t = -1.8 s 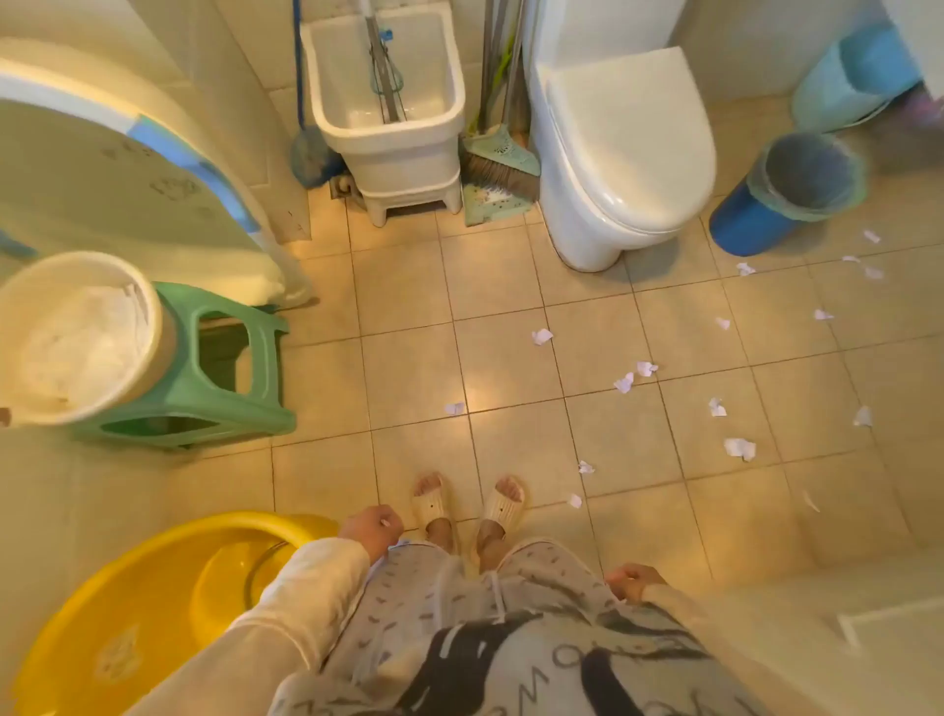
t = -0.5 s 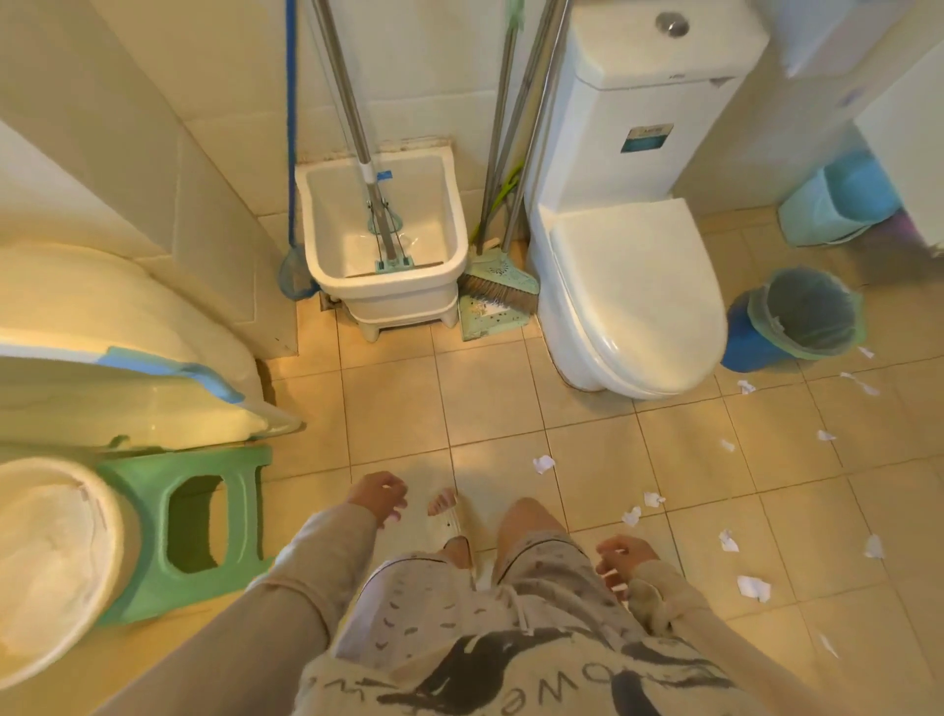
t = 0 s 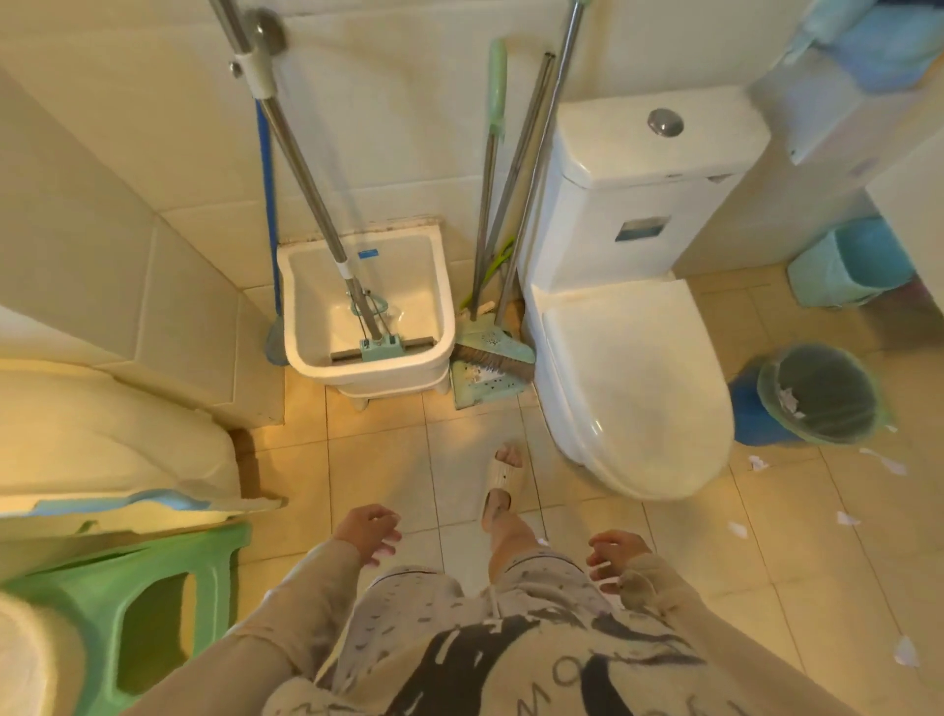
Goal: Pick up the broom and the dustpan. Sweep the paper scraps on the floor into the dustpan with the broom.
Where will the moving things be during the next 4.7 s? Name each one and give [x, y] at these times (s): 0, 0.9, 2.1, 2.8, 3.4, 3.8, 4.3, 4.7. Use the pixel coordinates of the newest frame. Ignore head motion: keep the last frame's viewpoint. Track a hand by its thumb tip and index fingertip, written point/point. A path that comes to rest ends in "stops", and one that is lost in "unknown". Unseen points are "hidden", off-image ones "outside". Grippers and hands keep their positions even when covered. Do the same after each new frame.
green broom with metal shaft: [537, 170] [537, 170] [565, 188] [546, 296] [530, 364] [519, 410] [512, 517] [505, 625]
green long-handled dustpan: [484, 378] [484, 378] [484, 378] [503, 279] [468, 287] [443, 293] [458, 375] [468, 470]
left hand: [390, 521]/[395, 527] [419, 370]/[423, 375] [482, 98]/[500, 81] [494, 191]/[495, 202] unknown
right hand: [598, 553]/[590, 551] [582, 409]/[573, 412] [572, 104]/[559, 102] [548, 203]/[558, 190] unknown

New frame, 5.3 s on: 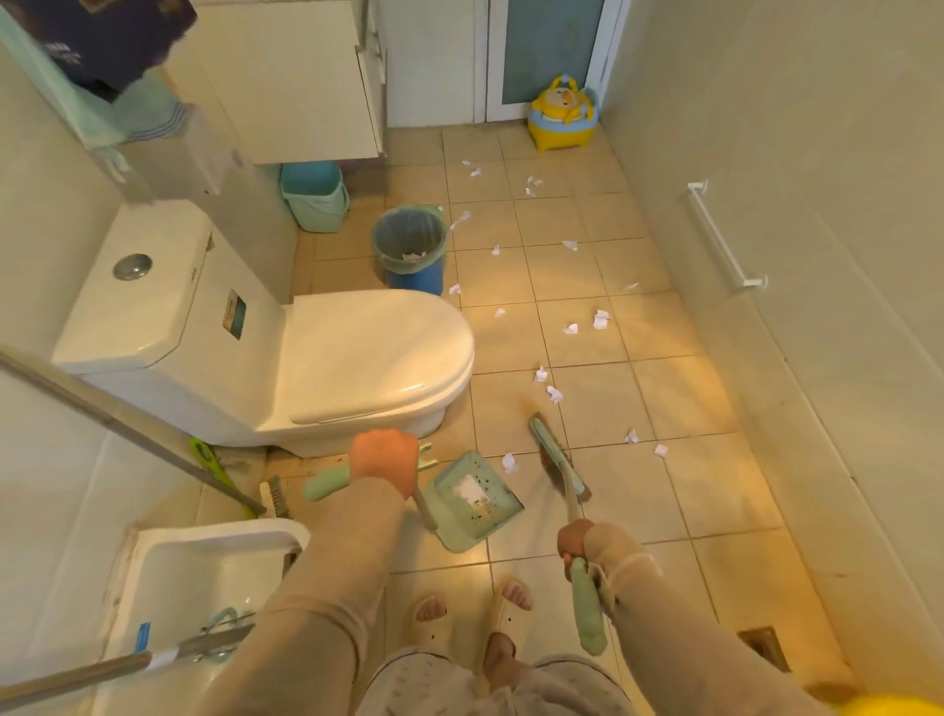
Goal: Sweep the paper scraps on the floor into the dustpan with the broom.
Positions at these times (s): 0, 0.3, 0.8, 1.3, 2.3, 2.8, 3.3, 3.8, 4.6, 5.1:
green broom with metal shaft: [574, 517] [563, 528] [583, 570] [566, 604] [626, 652] [640, 702] [667, 680] [759, 602] [815, 496] [818, 506]
green long-handled dustpan: [469, 499] [462, 501] [457, 511] [451, 516] [491, 530] [534, 572] [548, 575] [614, 519] [693, 460] [681, 462]
white paper scrap: [509, 462] [509, 462] [509, 462] [494, 460] [524, 482] [552, 522] hidden hidden hidden hidden
white paper scrap: [582, 571] [582, 571] [582, 571] [582, 571] [582, 571] [582, 571] [548, 545] hidden hidden hidden
white paper scrap: [661, 450] [661, 450] [661, 450] [661, 450] [661, 450] [661, 450] [661, 450] [661, 450] [636, 437] hidden
left hand: [402, 459]/[400, 449] [400, 446]/[403, 439] [405, 441]/[408, 432] [407, 445]/[416, 440] [459, 454]/[464, 451] [527, 485]/[529, 487] [537, 480]/[543, 476] [589, 446]/[587, 441] [670, 385]/[661, 379] [660, 396]/[653, 394]
right hand: [572, 548]/[566, 560] [572, 554]/[573, 552] [584, 604]/[578, 598] [573, 648]/[569, 650] [625, 698]/[622, 691] outside [652, 705]/[655, 713] [747, 632]/[751, 637] [820, 529]/[820, 526] [818, 534]/[836, 530]

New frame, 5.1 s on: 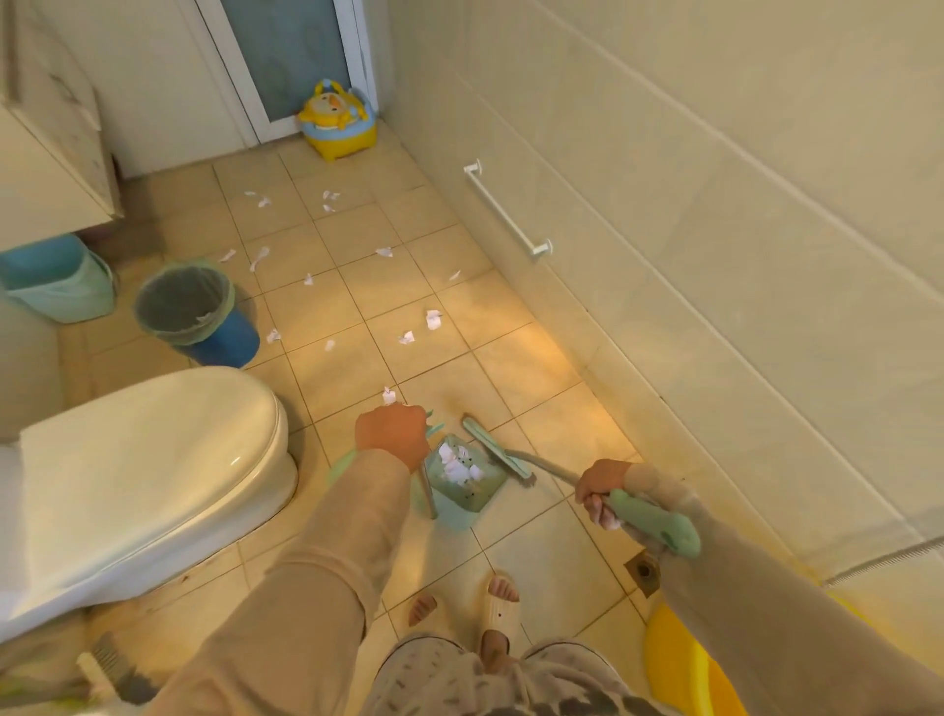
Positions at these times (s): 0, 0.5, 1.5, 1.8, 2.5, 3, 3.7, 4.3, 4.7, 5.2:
green broom with metal shaft: [575, 480] [510, 432] [468, 350] [480, 370] [476, 370] [494, 370] [512, 301] [489, 217] [488, 241] [478, 236]
green long-handled dustpan: [463, 478] [407, 479] [402, 409] [399, 412] [395, 429] [393, 428] [415, 343] [418, 257] [410, 253] [403, 259]
white paper scrap: [407, 338] [407, 338] [407, 338] [407, 338] [407, 338] [407, 338] [407, 338] [407, 338] [406, 250] hidden
large crumpled paper scrap: [432, 319] [432, 319] [432, 319] [432, 319] [432, 319] [432, 319] [432, 319] [432, 319] [413, 249] hidden
left hand: [409, 430]/[408, 426] [328, 458]/[319, 455] [335, 422]/[329, 428] [336, 418]/[328, 421] [333, 426]/[330, 428] [332, 422]/[327, 423] [357, 324]/[341, 330] [363, 244]/[346, 248] [357, 236]/[346, 241] [348, 241]/[336, 248]
right hand: [585, 504]/[588, 500] [524, 453]/[522, 450] [486, 362]/[486, 362] [499, 386]/[498, 386] [494, 385]/[493, 382] [514, 380]/[514, 373] [527, 318]/[527, 310] [504, 231]/[504, 225] [504, 252]/[506, 248] [496, 248]/[495, 239]

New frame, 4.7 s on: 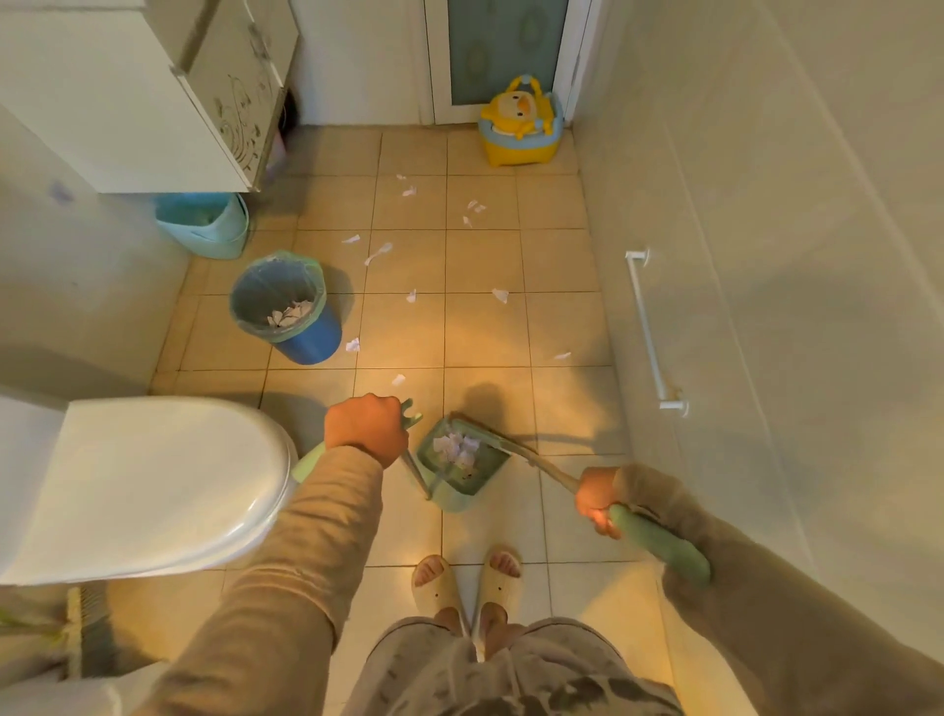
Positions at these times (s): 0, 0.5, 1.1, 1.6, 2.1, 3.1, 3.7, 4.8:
green broom with metal shaft: [572, 484] [562, 469] [483, 388] [441, 304] [469, 301] [455, 326] [442, 322] [522, 309]
green long-handled dustpan: [459, 461] [442, 472] [377, 436] [380, 384] [377, 379] [360, 363] [363, 380] [409, 325]
white paper scrap: [352, 344] [352, 344] [352, 344] [352, 344] [352, 344] hidden [335, 353] hidden
left hand: [399, 417]/[386, 410] [382, 425]/[369, 418] [318, 418]/[298, 420] [303, 395]/[283, 405] [288, 378]/[276, 386] [291, 366]/[285, 373] [299, 366]/[291, 367] [363, 291]/[350, 289]
right hand: [587, 511]/[591, 519] [580, 497]/[581, 494] [497, 408]/[495, 406] [457, 314]/[460, 320] [495, 305]/[487, 297] [485, 323]/[491, 332] [465, 329]/[473, 339] [542, 326]/[539, 329]

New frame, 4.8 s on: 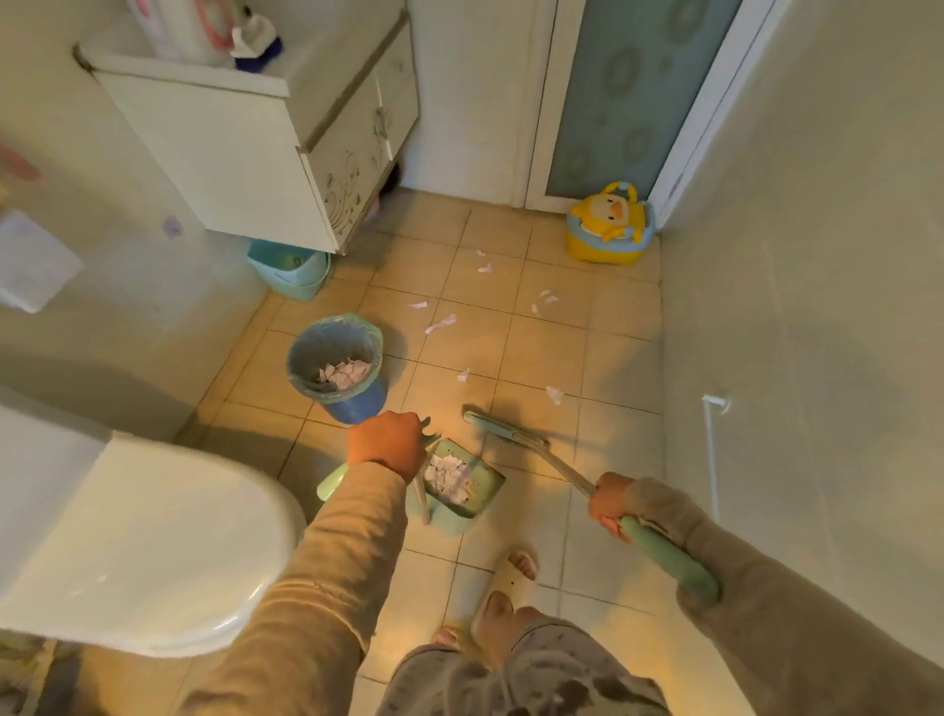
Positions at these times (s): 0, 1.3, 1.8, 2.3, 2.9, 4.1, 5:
green broom with metal shaft: [587, 489] hidden hidden [700, 407] [704, 335] [624, 317] [614, 342]
green long-handled dustpan: [457, 484] [562, 400] [557, 398] [584, 367] [606, 352] [536, 349] [484, 348]
left hand: [418, 436]/[405, 427] [559, 342]/[556, 332] [552, 336]/[545, 332] [553, 317]/[539, 310] [561, 319]/[549, 321] [483, 341]/[464, 344] [442, 328]/[432, 333]

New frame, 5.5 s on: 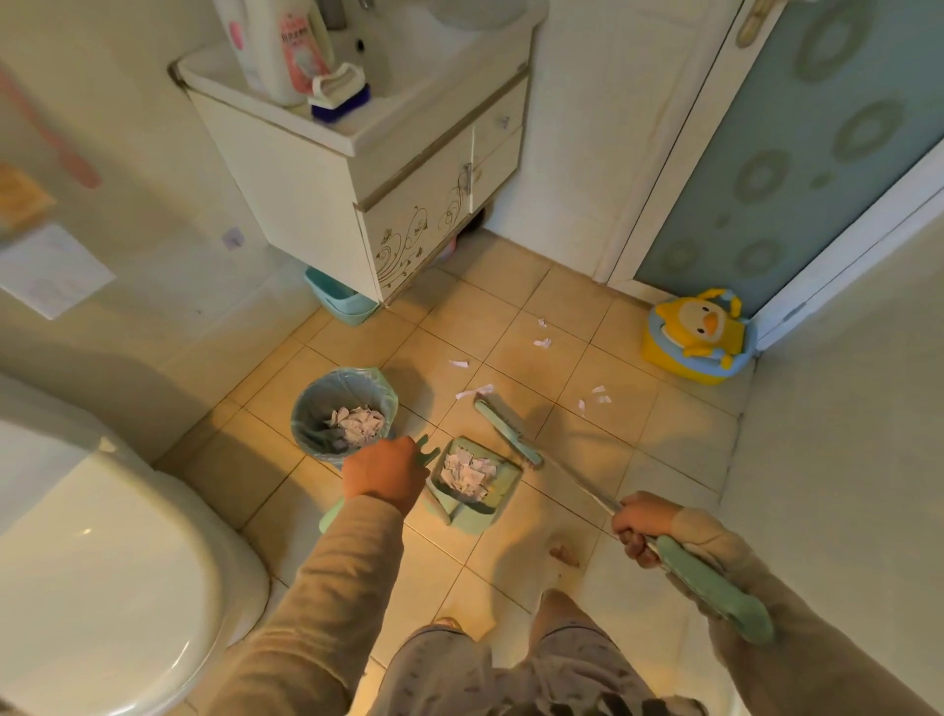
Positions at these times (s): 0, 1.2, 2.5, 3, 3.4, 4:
green broom with metal shaft: [609, 508] [553, 306] [606, 412] [623, 392] [711, 362] [735, 359]
green long-handled dustpan: [474, 483] [506, 358] [502, 376] [523, 375] [601, 336] [633, 320]
left hand: [422, 456]/[402, 451] [463, 355]/[451, 359] [470, 359]/[455, 358] [499, 334]/[476, 332] [578, 303]/[556, 295] [596, 279]/[576, 274]
right hand: [621, 533]/[622, 527] [564, 319]/[552, 319] [622, 435]/[623, 433] [635, 413]/[639, 407] [718, 390]/[726, 380] [740, 385]/[743, 380]

